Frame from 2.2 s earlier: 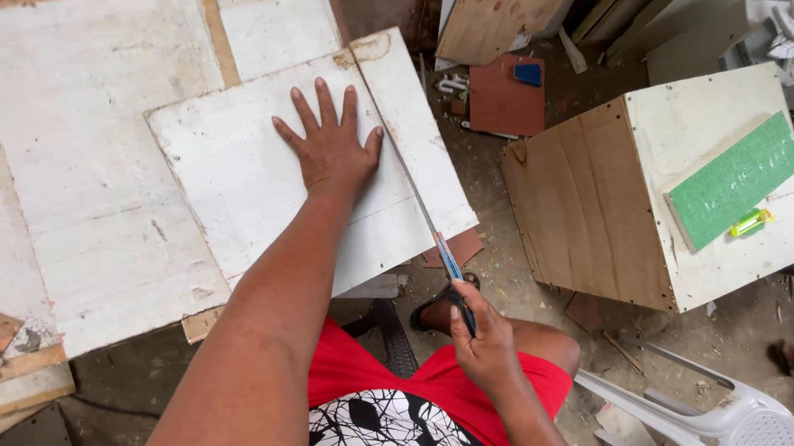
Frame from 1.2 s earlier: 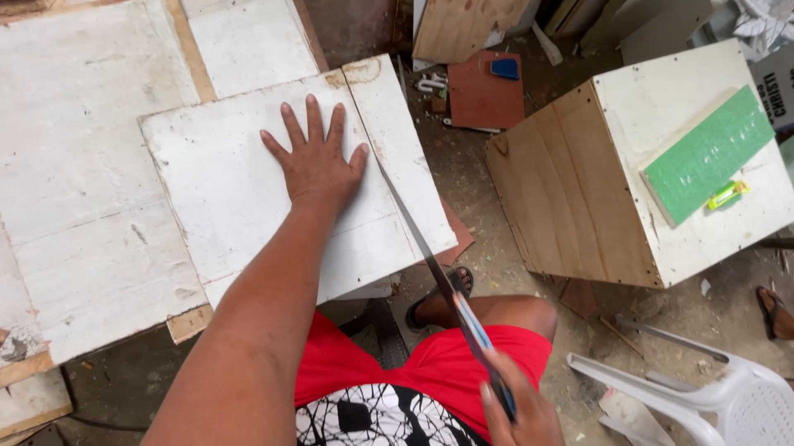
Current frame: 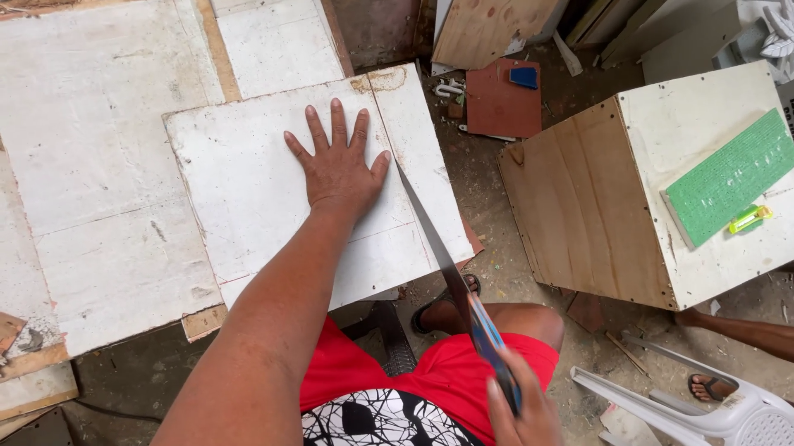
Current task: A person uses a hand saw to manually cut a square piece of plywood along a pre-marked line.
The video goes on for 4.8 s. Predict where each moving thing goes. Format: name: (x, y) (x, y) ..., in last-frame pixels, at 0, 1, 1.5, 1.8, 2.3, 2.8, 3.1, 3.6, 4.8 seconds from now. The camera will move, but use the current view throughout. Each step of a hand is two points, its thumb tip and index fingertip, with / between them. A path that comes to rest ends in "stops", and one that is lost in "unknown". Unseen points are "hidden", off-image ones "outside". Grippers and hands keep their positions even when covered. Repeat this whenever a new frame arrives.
hand saw with blue handle: (464, 297) (456, 278) (440, 250) (480, 325) (415, 188) (481, 309) (412, 188) (459, 282) (479, 311)
right hand: (490, 380)/(497, 346) (485, 366)/(492, 332) (464, 331)/(469, 296) (517, 419)/(526, 387) (432, 246)/(436, 210) (519, 396)/(530, 358) (437, 244)/(438, 206) (491, 380)/(498, 337) (521, 403)/(528, 366)

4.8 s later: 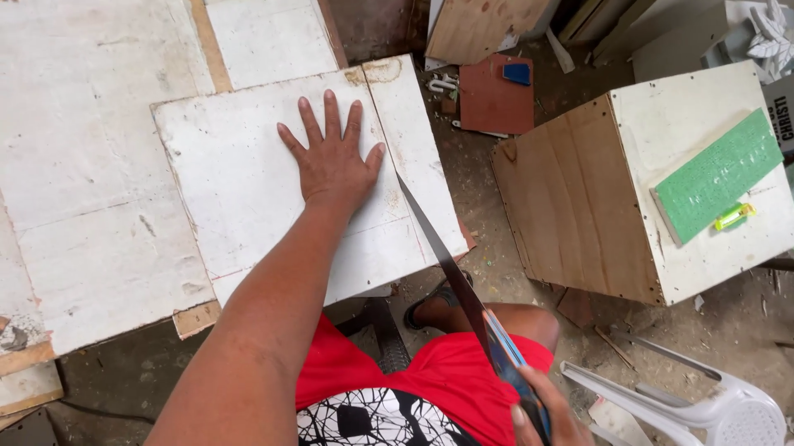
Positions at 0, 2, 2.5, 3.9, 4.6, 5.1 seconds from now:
hand saw with blue handle: (473, 310) (479, 336) (412, 196) (457, 276) (414, 208) (412, 203)
left hand: (382, 146)/(355, 104) (383, 146)/(357, 102) (385, 144)/(356, 101) (384, 138)/(356, 95) (375, 142)/(352, 114) (385, 170)/(354, 134)
right hand: (514, 401)/(521, 364) (541, 437)/(532, 415) (424, 249)/(429, 215) (491, 361)/(497, 323) (426, 268)/(438, 232) (442, 271)/(439, 238)

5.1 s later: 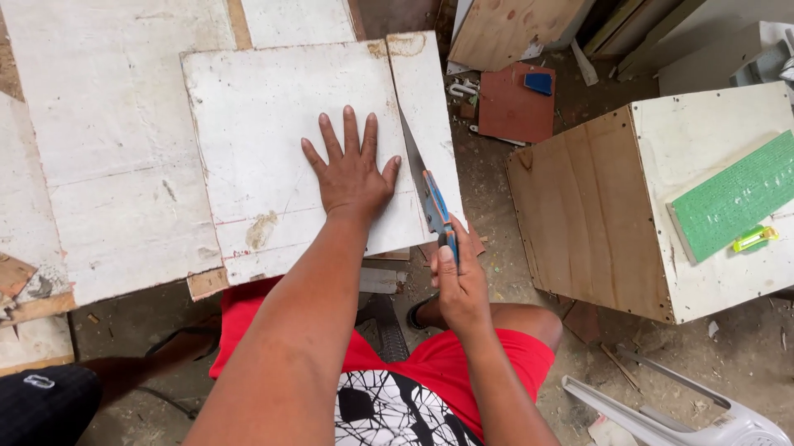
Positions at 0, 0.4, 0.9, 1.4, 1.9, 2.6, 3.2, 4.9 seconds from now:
hand saw with blue handle: (423, 186) (480, 326) (423, 180) (481, 330) (423, 179) (471, 302) (422, 180) (482, 321)
right hand: (448, 255)/(447, 223) (529, 405)/(516, 376) (445, 225)/(444, 200) (530, 404)/(525, 391) (447, 224)/(440, 202) (517, 395)/(505, 353) (444, 229)/(440, 209) (539, 412)/(520, 385)

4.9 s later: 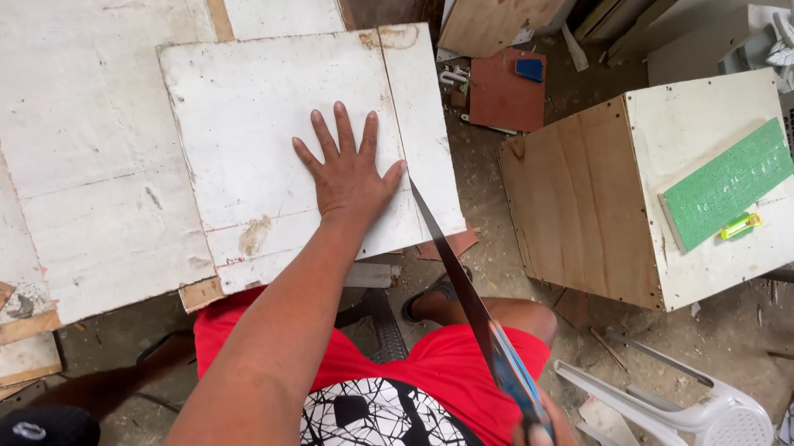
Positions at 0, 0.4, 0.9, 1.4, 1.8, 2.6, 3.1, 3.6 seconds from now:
hand saw with blue handle: (480, 322) (423, 195) (467, 312) (432, 229) (423, 191) (439, 240) (415, 185) (415, 184)
right hand: (539, 412)/(519, 385) (447, 246)/(441, 219) (512, 402)/(501, 366) (460, 281)/(450, 255) (447, 252)/(441, 226) (468, 293)/(452, 269) (434, 264)/(439, 234) (420, 267)/(441, 239)

